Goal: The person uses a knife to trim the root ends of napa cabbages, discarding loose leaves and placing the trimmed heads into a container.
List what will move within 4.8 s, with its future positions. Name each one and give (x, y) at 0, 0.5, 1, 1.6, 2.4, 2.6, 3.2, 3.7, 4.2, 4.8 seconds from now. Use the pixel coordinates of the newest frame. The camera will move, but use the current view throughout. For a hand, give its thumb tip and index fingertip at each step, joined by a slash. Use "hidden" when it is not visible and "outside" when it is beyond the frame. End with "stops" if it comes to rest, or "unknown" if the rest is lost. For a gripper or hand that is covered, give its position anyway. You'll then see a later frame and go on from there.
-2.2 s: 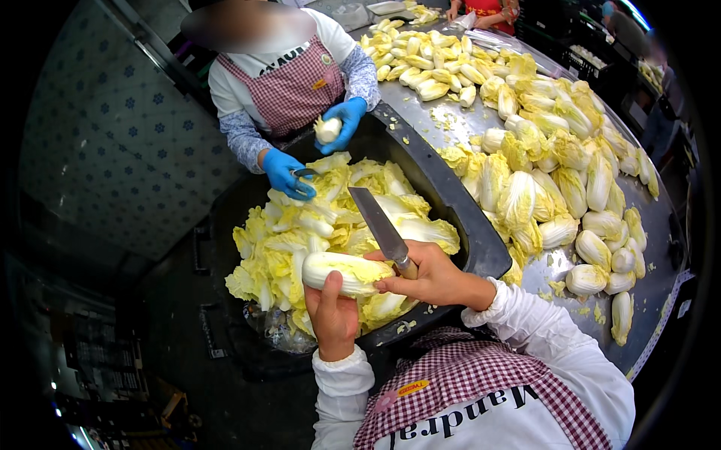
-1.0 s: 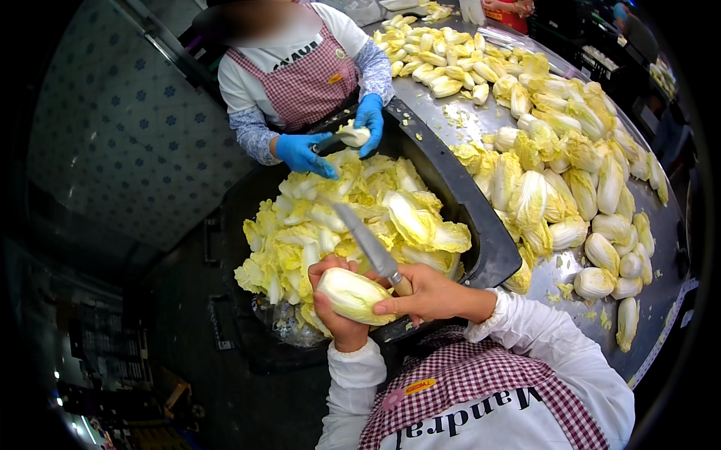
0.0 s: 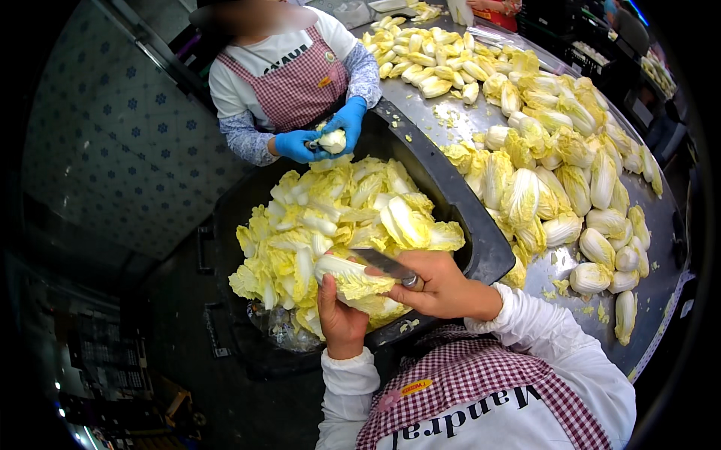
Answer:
knife with wooden handle: (388, 265) (421, 235) (371, 252) (391, 232) (383, 236) (372, 257) (358, 266) (354, 267) (388, 209) (350, 304)
small napa cabbage: (358, 283) (369, 296) (339, 280) (355, 278) (354, 283) (362, 286) (363, 290) (356, 294) (341, 298) (363, 300)
left hand: (325, 279)/(331, 254) (379, 299)/(355, 262) (310, 290)/(321, 254) (326, 281)/(336, 256) (325, 280)/(349, 259) (364, 308)/(337, 262) (389, 310)/(353, 264) (378, 311)/(345, 271) (315, 305)/(314, 260) (394, 308)/(359, 265)
right hand: (390, 295)/(375, 270) (403, 257)/(395, 232) (381, 309)/(376, 277) (379, 298)/(377, 265) (382, 287)/(379, 268) (377, 294)/(372, 263) (382, 288)/(367, 262) (374, 293)/(361, 267) (381, 256)/(374, 247) (376, 293)/(361, 276)

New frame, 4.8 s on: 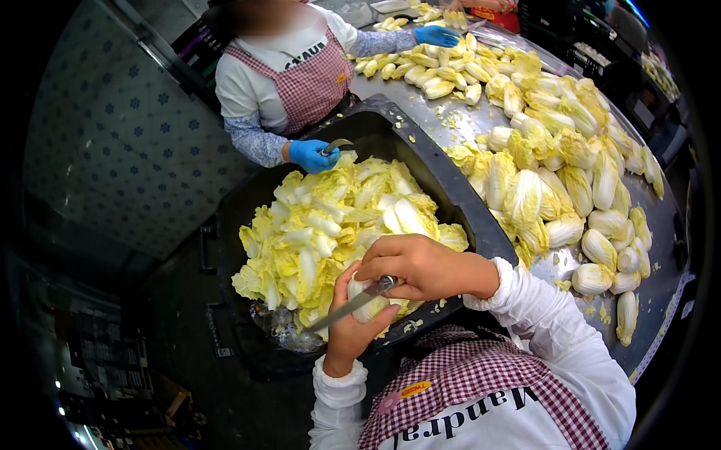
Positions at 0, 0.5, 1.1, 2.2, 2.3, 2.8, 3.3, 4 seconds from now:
knife with wooden handle: (354, 304) (371, 229) (393, 273) (354, 266) (361, 257) (365, 263) (352, 266) (380, 223)
small napa cabbage: (367, 299) (334, 290) (336, 287) (343, 287) (348, 281) (358, 282) (356, 284) (346, 299)
left hand: (397, 308)/(363, 264) (307, 286)/(317, 263) (329, 289)/(324, 259) (323, 283)/(335, 261) (331, 278)/(330, 256) (354, 281)/(340, 255) (369, 288)/(343, 258) (343, 289)/(344, 263)
right hand: (380, 293)/(365, 276) (376, 275)/(376, 272) (380, 284)/(379, 271) (363, 311)/(364, 281) (373, 295)/(375, 277) (377, 292)/(370, 266) (378, 291)/(369, 268) (396, 248)/(403, 233)

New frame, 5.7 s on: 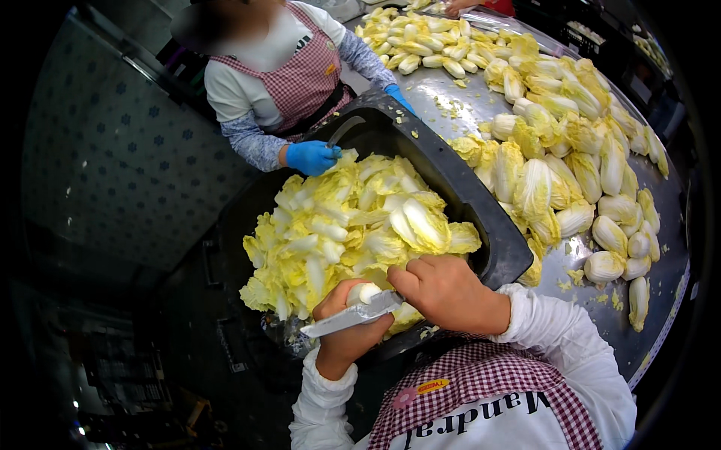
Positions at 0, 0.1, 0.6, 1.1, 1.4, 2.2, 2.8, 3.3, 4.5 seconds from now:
knife with wooden handle: (355, 315) (357, 303) (420, 237) (432, 254) (551, 265) (593, 276) (618, 273) (629, 225) (356, 316)
small napa cabbage: (364, 298) (363, 304) (347, 312) (379, 285) (470, 231) (453, 99) (473, 86) stops
plump napa cabbage: (605, 265) (605, 265) (605, 265) (605, 265) (605, 265) (605, 265) (597, 269) (617, 251) (363, 300)
left hand: (386, 305)/(368, 286) (386, 303)/(367, 286) (373, 308)/(358, 296) (382, 266)/(379, 236) (488, 230)/(474, 172) (458, 80)/(459, 87) (568, 283)/(589, 254) (595, 277)/(628, 228) (398, 310)/(356, 281)
right hand: (410, 291)/(401, 274) (410, 284)/(404, 271) (457, 250)/(458, 239) (454, 271)/(458, 259) (539, 266)/(542, 264) (588, 286)/(588, 287) (601, 268)/(601, 273) (620, 249)/(600, 233) (418, 289)/(401, 277)

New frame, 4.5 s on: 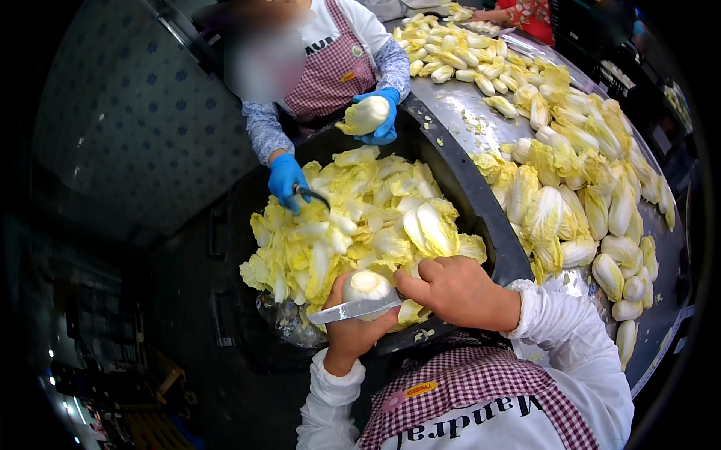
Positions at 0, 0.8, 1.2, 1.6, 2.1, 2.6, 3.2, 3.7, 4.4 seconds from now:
knife with wooden handle: (358, 307) (387, 251) (394, 307) (425, 257) (422, 204) (400, 243) (376, 301) (424, 225) (406, 235)
plump napa cabbage: (367, 292) (376, 288) (378, 293) (388, 287) (375, 293) (385, 284) stops
left hand: (398, 308)/(363, 273) (381, 302)/(357, 268) (395, 305)/(357, 272) (404, 306)/(367, 268) (379, 299)/(344, 268) (392, 289)/(369, 257) (355, 276)/(353, 263) (406, 296)/(370, 261) (355, 284)/(360, 259)
right hand: (423, 291)/(408, 276) (402, 300)/(403, 264) (398, 312)/(389, 269) (415, 289)/(397, 261) (417, 249)/(429, 205) (404, 310)/(402, 284) (397, 310)/(395, 264) (414, 300)/(411, 271) (401, 290)/(400, 267)

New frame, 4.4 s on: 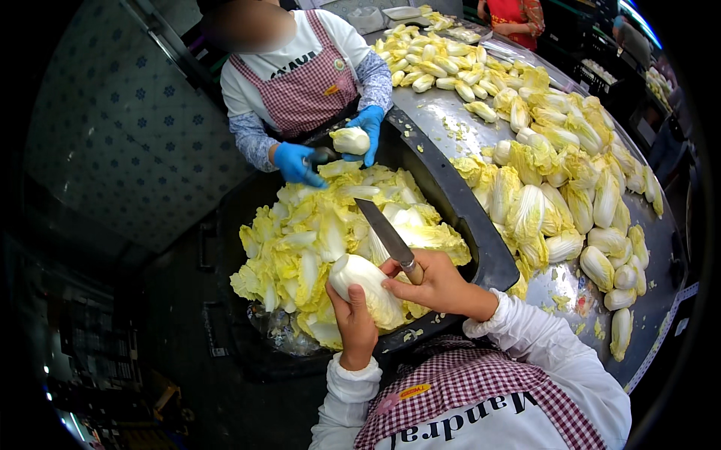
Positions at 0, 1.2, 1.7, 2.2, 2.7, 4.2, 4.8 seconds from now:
knife with wooden handle: (389, 238) (404, 223) (393, 237) (382, 255) (388, 234) (402, 271) (399, 298)
plump napa cabbage: (366, 290) (388, 267) (393, 266) (394, 283) (396, 287) (368, 289) (362, 292)
left hand: (341, 288)/(345, 265) (386, 287)/(358, 256) (381, 286)/(364, 256) (389, 299)/(371, 263) (374, 283)/(367, 267) (333, 277)/(353, 259) (321, 289)/(336, 264)
right hand: (387, 293)/(385, 271) (394, 292)/(390, 254) (397, 293)/(398, 246) (402, 311)/(397, 265) (395, 302)/(390, 263) (392, 296)/(393, 273) (394, 313)/(386, 280)

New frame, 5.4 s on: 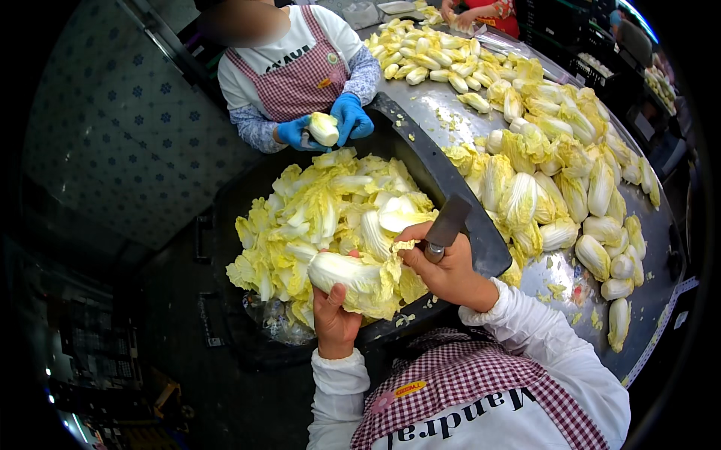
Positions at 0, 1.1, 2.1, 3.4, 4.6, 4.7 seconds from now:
knife with wooden handle: (445, 228) (389, 283) (377, 250) (369, 261) (366, 240) (357, 249)
plump napa cabbage: (351, 282) (346, 276) (350, 280) (371, 273) (346, 279) (353, 280)
left hand: (340, 285)/(323, 252) (311, 273)/(331, 250) (361, 293)/(332, 256) (375, 283)/(349, 250) (299, 271)/(324, 246) (303, 271)/(330, 246)
right hand: (402, 252)/(402, 241) (380, 303)/(370, 268) (377, 295)/(383, 273) (388, 279)/(377, 249) (372, 278)/(370, 239) (372, 285)/(368, 251)

